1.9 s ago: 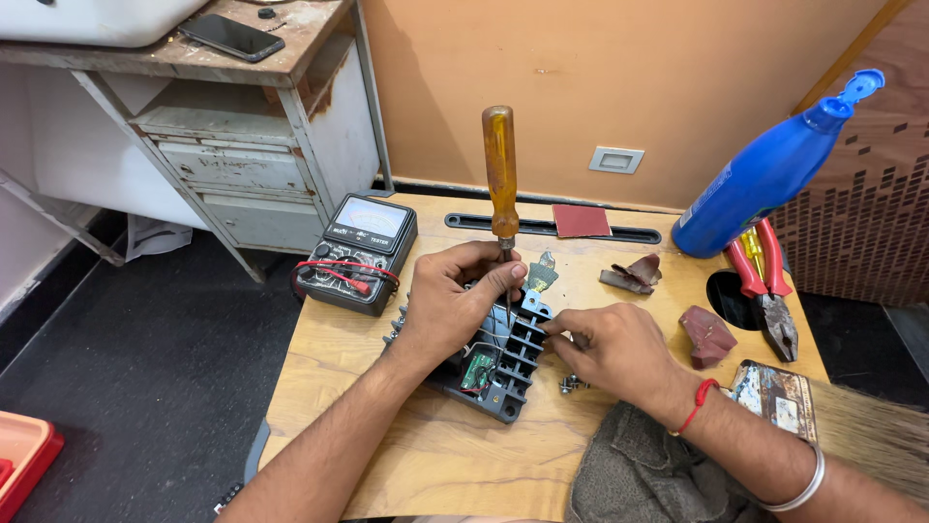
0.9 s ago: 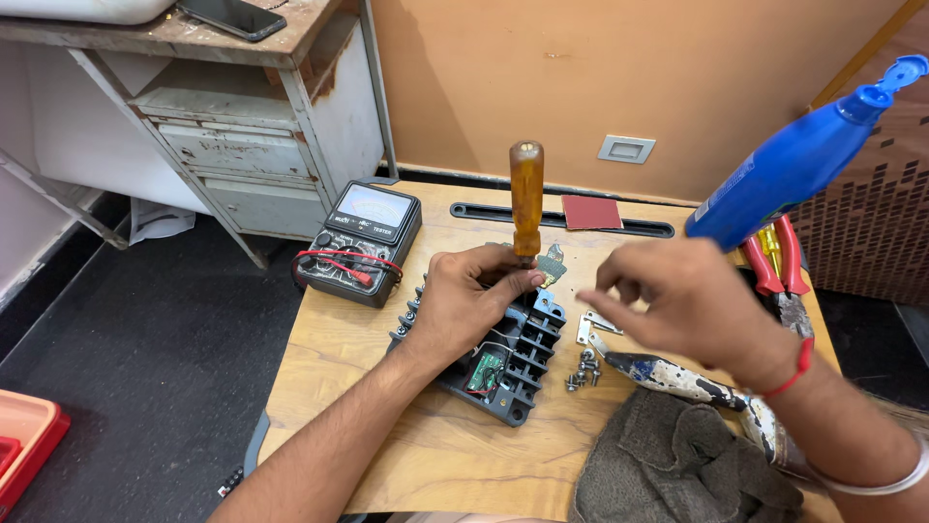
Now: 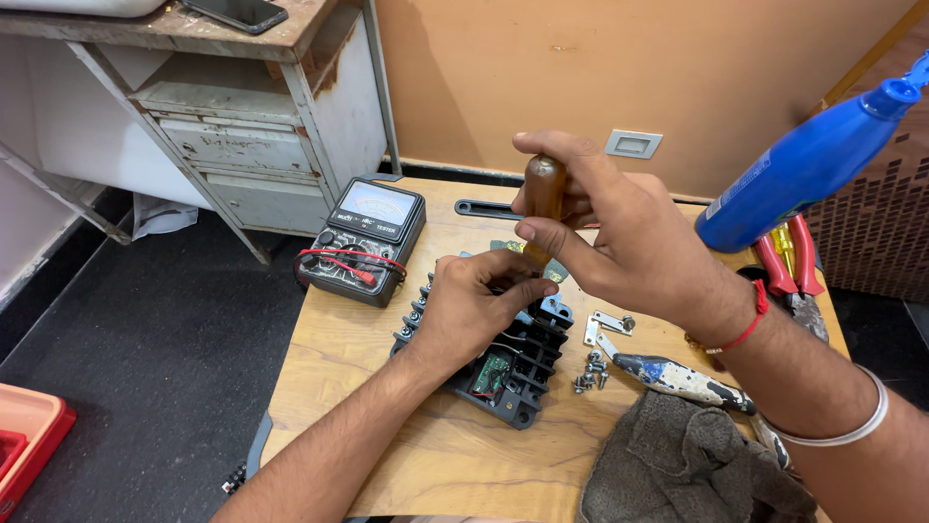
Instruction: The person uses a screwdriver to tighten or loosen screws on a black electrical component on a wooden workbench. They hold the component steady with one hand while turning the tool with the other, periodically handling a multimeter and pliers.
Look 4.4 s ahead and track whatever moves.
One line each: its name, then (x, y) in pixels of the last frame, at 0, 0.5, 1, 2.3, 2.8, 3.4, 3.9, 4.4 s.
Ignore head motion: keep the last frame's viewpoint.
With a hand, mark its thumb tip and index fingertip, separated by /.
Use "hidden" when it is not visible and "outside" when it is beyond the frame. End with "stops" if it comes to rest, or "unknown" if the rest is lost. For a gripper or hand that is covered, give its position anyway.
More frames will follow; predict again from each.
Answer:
amber-handled screwdriver: (540, 232) (542, 236) (513, 224) (741, 266) (747, 266) (656, 261) (580, 264) (543, 251)
black electrical component: (489, 352) (490, 350) (487, 352) (483, 329) (493, 299) (487, 307) stops
left hand: (549, 287)/(540, 278) (556, 297)/(547, 286) (545, 277)/(538, 269) (504, 401)/(468, 245) (544, 296)/(444, 204) (469, 385)/(500, 260) (499, 396)/(492, 261) (529, 384)/(526, 273)
right hand: (524, 229)/(521, 139) (521, 238)/(507, 144) (604, 252)/(602, 191) (747, 248)/(746, 228) (742, 255)/(746, 236) (678, 215)/(668, 223) (682, 197)/(586, 252) (571, 182)/(535, 218)

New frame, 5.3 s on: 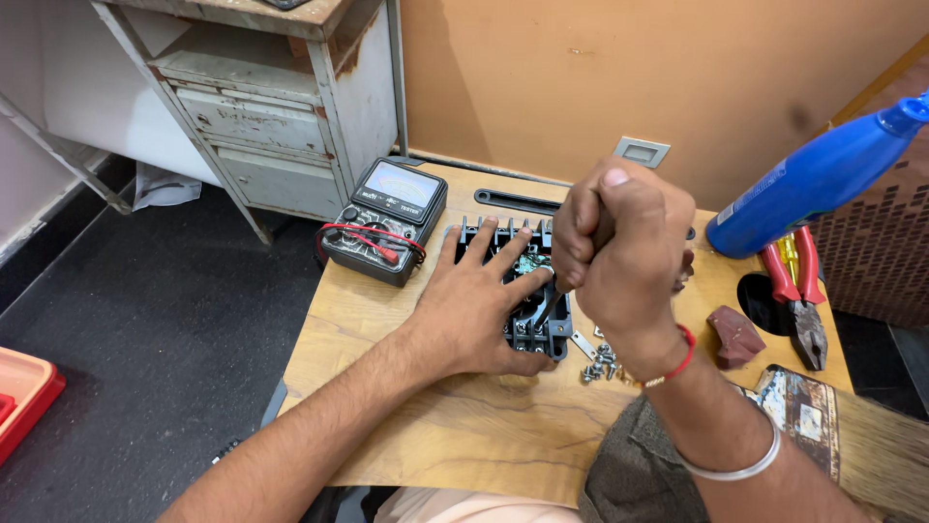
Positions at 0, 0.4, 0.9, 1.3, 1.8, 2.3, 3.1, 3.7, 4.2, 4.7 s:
amber-handled screwdriver: (585, 250) (574, 264) (580, 258) (577, 268) (569, 262) (580, 260) (573, 249) (574, 258) (582, 244) (576, 252)
left hand: (542, 373)/(542, 271) (543, 373)/(548, 275) (563, 308)/(569, 296) (572, 322)/(555, 300) (568, 309)/(571, 293) (568, 309)/(574, 293) (568, 307)/(570, 290) (566, 313)/(563, 296) stops
right hand: (622, 179)/(597, 230) (591, 214)/(616, 264) (651, 239)/(603, 246) (583, 265)/(574, 244) (623, 256)/(574, 251) (605, 247)/(555, 243) (600, 230)/(559, 203) (577, 243)/(583, 204) (591, 257)/(559, 173) (602, 239)/(619, 200)

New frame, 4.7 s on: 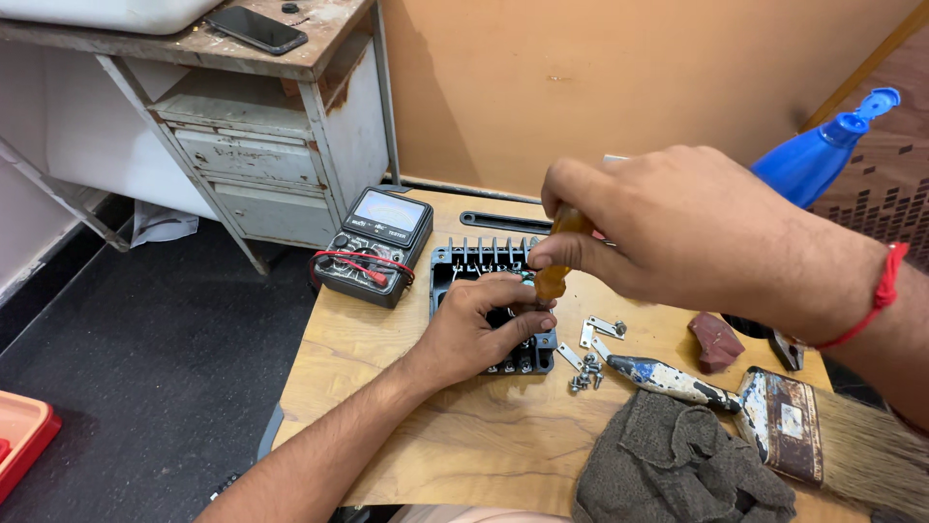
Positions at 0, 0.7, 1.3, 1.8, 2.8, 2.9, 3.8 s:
amber-handled screwdriver: (555, 267) (556, 272) (566, 284) (571, 276) (582, 275) (602, 265) (701, 273)
terminal screw with square washer: hidden hidden hidden (525, 345) (522, 345) (522, 346) (613, 333)
left hand: (548, 324)/(541, 306) (546, 324)/(543, 309) (547, 324)/(548, 312) (524, 382)/(500, 347) (524, 367)/(515, 340) (527, 360)/(514, 343) (576, 348)/(585, 337)
right hand: (576, 255)/(591, 218) (572, 254)/(578, 227) (543, 268)/(549, 200) (571, 276)/(560, 235) (598, 289)/(594, 238) (622, 275)/(625, 232) (713, 274)/(716, 234)

